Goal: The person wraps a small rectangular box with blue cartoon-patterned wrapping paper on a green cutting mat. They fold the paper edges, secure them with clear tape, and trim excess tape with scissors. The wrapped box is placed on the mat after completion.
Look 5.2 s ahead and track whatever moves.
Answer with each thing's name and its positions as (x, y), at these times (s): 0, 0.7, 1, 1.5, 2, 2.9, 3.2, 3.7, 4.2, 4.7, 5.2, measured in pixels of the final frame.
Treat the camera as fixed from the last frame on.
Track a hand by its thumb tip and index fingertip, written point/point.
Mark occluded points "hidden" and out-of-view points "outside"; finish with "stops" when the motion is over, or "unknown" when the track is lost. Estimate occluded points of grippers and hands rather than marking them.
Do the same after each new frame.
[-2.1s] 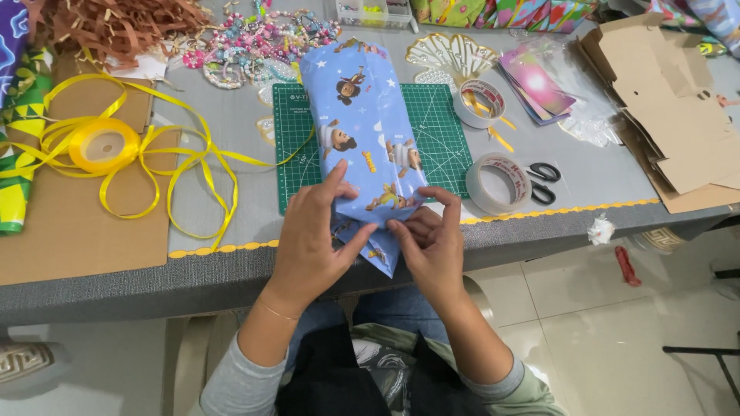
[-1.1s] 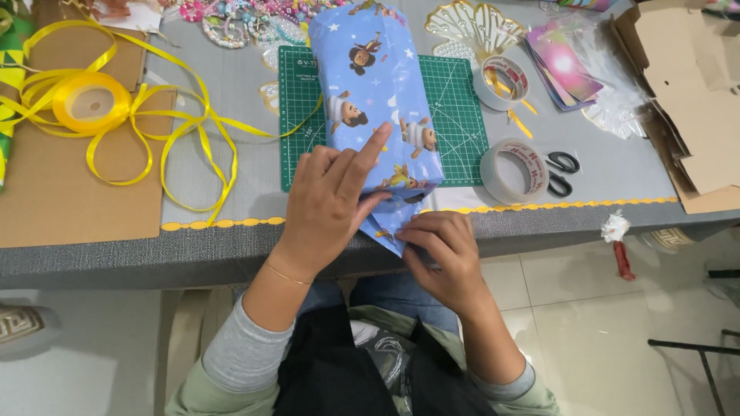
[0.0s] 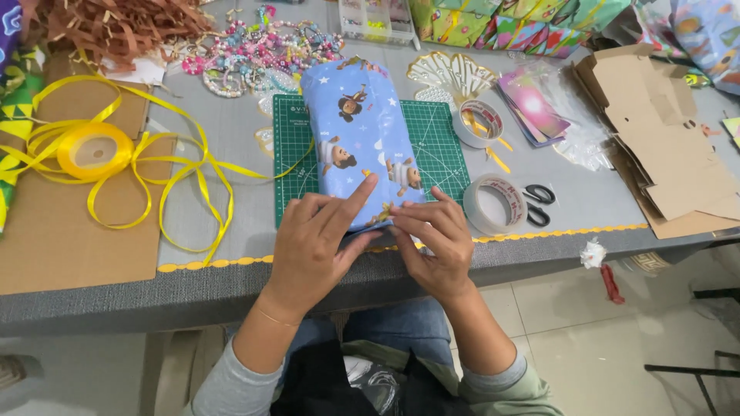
left hand: (376, 235)/(375, 182) (385, 222)/(371, 170) (383, 209)/(369, 161) (383, 217)/(384, 199) (378, 223)/(373, 179) (380, 225)/(351, 164) (381, 225)/(355, 168) (382, 224)/(352, 167) (383, 224)/(349, 166) (380, 218)/(383, 190) (376, 220)/(388, 211)
right hand: (390, 223)/(390, 222) (392, 208)/(395, 212) (392, 204)/(390, 204) (403, 209)/(392, 205) (419, 197)/(412, 191) (407, 174)/(406, 176) (405, 195)/(411, 201) (395, 201)/(401, 204) (394, 204)/(398, 201) (391, 206)/(394, 197) (389, 204)/(391, 168)

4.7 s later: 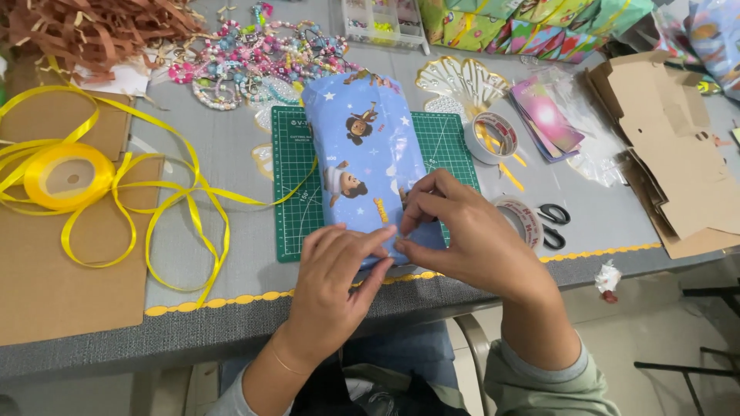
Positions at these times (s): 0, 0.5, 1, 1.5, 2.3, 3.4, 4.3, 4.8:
box wrapped in blue cartoon paper: (367, 168) (369, 164) (367, 166) (366, 162) (369, 164) (427, 240) (412, 253) (414, 247)
left hand: (391, 258)/(396, 231) (386, 260)/(400, 252) (390, 258)/(392, 253) (385, 258)/(398, 243) (386, 256)/(401, 234) (398, 316)/(358, 238) (403, 300)/(410, 240) (428, 305)/(429, 237)
right hand: (403, 244)/(406, 233) (401, 242)/(403, 201) (409, 222)/(403, 196) (410, 221)/(404, 194) (433, 207)/(431, 188) (432, 295)/(441, 282) (446, 285)/(450, 257) (452, 282)/(448, 259)

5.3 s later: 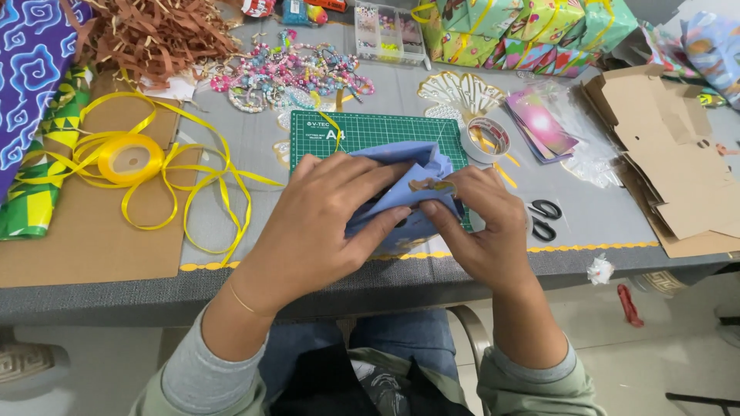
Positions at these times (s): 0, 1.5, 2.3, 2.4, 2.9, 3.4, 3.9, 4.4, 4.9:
box wrapped in blue cartoon paper: (393, 196) (384, 187) (391, 187) (392, 186) (390, 185) (386, 185) (390, 181) stops
left hand: (405, 212)/(409, 169) (411, 96)/(423, 124) (383, 231)/(385, 184) (387, 225)/(398, 182) (393, 216)/(397, 174) (380, 217)/(411, 193) (374, 217)/(399, 193) (373, 221)/(398, 198) (368, 229)/(400, 205)
right hand: (425, 200)/(426, 191) (404, 163)/(432, 175) (415, 206)/(430, 203) (416, 212)/(419, 204) (426, 216)/(429, 196) (428, 182)/(421, 170) (417, 193)/(415, 167) (432, 117)/(428, 112) (418, 153)/(411, 67)

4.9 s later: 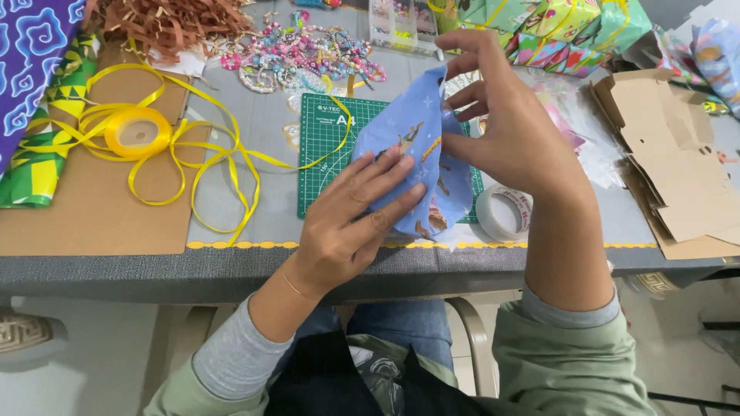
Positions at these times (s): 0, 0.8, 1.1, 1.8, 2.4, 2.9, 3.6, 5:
box wrapped in blue cartoon paper: (412, 164) (414, 168) (415, 164) (415, 168) (416, 170) (411, 169) (417, 181) (413, 179)
left hand: (388, 213)/(422, 190) (382, 216)/(422, 193) (383, 211)/(420, 189) (386, 214)/(426, 196) (397, 205)/(424, 200) (401, 212)/(418, 164) (420, 222)/(437, 184) (414, 216)/(425, 185)
right hand: (439, 140)/(440, 51) (415, 120)/(406, 95) (435, 119)/(419, 86) (443, 100)/(438, 91) (450, 83)/(443, 65) (437, 182)/(439, 173) (471, 152)/(471, 109) (466, 87)/(447, 88)

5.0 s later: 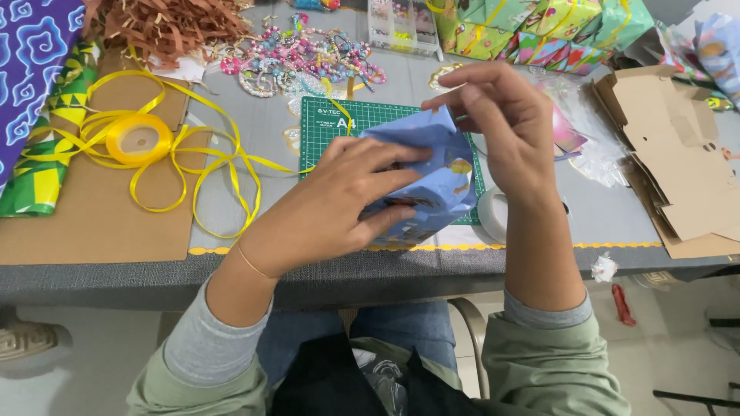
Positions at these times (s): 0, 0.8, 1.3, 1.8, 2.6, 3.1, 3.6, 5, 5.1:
left hand: (415, 216)/(426, 185) (424, 196)/(438, 176) (425, 160)/(402, 184) (433, 192)/(451, 169) (421, 176)/(403, 171) (417, 149)/(391, 146) (412, 157)/(405, 152) (418, 202)/(409, 154) (418, 204)/(417, 163)
right hand: (466, 86)/(447, 87) (433, 95)/(426, 98) (492, 126)/(474, 158) (447, 183)/(451, 169) (455, 128)/(483, 124) (431, 146)/(430, 148) (436, 174)/(415, 151) (429, 183)/(423, 182) (430, 186)/(423, 190)

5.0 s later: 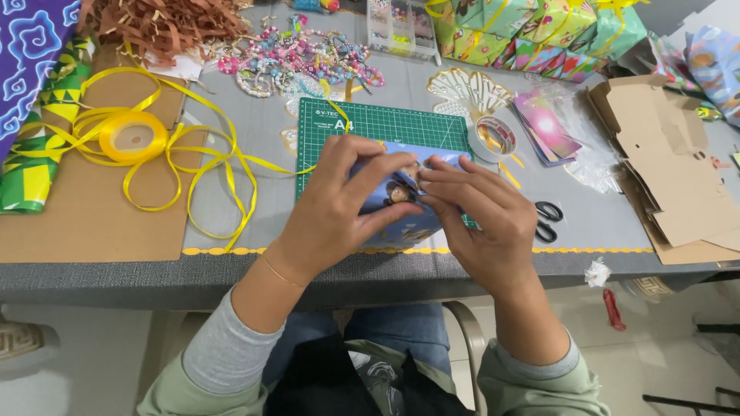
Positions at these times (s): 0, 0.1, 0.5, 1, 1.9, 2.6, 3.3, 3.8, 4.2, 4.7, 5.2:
box wrapped in blue cartoon paper: (405, 194) (406, 194) (410, 194) (411, 191) (354, 204) (341, 192) (347, 168) (350, 164) stops
smaller white tape roll: (491, 139) (491, 139) (491, 139) (491, 139) (491, 139) (491, 139) (491, 139) (491, 139) (473, 157) (415, 222) (417, 224)
left hand: (418, 208)/(410, 160) (417, 210)/(417, 169) (420, 210)/(426, 175) (421, 207)/(419, 196) (404, 169)/(367, 176) (395, 191)/(392, 166) (359, 227)/(371, 199) (378, 218)/(373, 195) (383, 201)/(376, 184) (388, 208)/(378, 180) (390, 230)/(384, 191)
right hand: (429, 190)/(424, 188) (430, 193)/(423, 196) (434, 200)/(427, 202) (420, 208)/(420, 181) (402, 224)/(419, 186) (385, 249)/(395, 216) (388, 207)/(390, 208) (416, 180)/(419, 160) (479, 169)/(477, 162) (403, 251)/(395, 235) (396, 255)/(400, 227)

